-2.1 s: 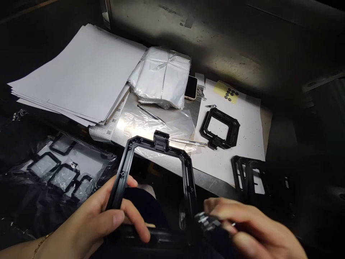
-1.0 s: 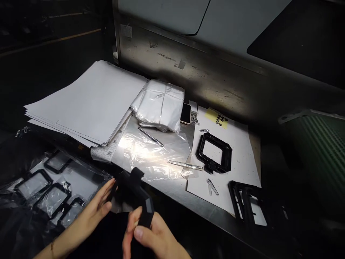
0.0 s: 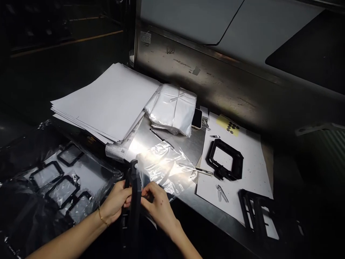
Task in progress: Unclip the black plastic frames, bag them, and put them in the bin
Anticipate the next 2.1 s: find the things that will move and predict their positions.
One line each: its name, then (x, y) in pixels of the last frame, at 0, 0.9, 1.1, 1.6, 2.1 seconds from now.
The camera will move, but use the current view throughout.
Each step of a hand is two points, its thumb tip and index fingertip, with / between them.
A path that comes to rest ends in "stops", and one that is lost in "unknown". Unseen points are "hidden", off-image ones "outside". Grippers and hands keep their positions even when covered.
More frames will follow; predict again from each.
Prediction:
black plastic frame: (131, 205) (110, 232) (115, 241) (97, 256) hidden
clear plastic bag: (164, 169) (137, 192) (126, 208) (136, 222) (125, 197)
left hand: (143, 184)/(139, 187) (110, 193)/(117, 176) (121, 199)/(126, 189) (109, 207)/(115, 178) unknown
right hand: (138, 196)/(143, 197) (150, 169)/(149, 179) (132, 187)/(130, 195) (114, 239)/(101, 227) (133, 242)/(127, 243)

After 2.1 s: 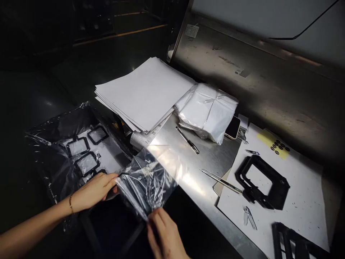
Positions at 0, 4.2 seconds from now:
black plastic frame: (263, 181) (223, 173)
right hand: (149, 223)/(144, 222) (277, 231)/(272, 216)

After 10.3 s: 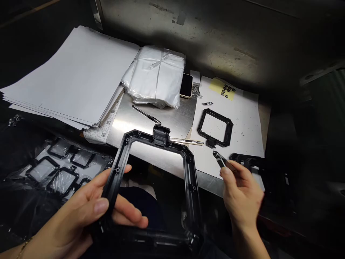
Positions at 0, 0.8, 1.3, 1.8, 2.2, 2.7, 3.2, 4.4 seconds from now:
black plastic frame: (151, 191) (135, 162) (122, 160) (113, 159) (150, 153) (117, 160) (116, 203) (78, 228)
metal nail clipper: (221, 161) (210, 162) stops
clear plastic bag: hidden hidden (152, 72) (159, 87) (168, 122) (159, 143) (120, 145) (110, 199)
left hand: (112, 195)/(121, 167) (123, 170)/(118, 148) unknown
right hand: (225, 169)/(226, 162) (157, 166)/(148, 149) (160, 83)/(161, 83) (178, 91)/(176, 102) (158, 149)/(162, 153) (185, 139)/(189, 149) (118, 147)/(128, 158) unknown

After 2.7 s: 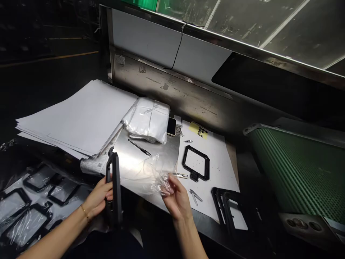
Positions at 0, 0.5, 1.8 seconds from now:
black plastic frame: (114, 191) (107, 240) outside
clear plastic bag: (151, 176) (121, 177) (98, 238)
left hand: (120, 178)/(116, 181) (110, 205)/(116, 196) (44, 246)/outside
right hand: (170, 174)/(174, 183) (120, 178)/(127, 188) unknown

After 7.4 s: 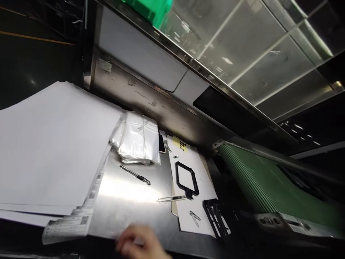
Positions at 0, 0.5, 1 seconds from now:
black plastic frame: (187, 178) (196, 185) (218, 188)
right hand: (140, 223)/(139, 216) (191, 196)/(189, 189) (195, 194)/(191, 189)

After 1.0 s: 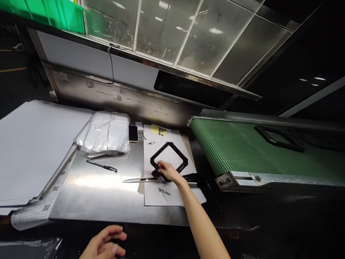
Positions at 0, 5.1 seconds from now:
black plastic frame: (169, 160) (44, 258)
left hand: (120, 237)/(123, 221) outside
right hand: (156, 170)/(155, 167) (116, 226)/(108, 223)

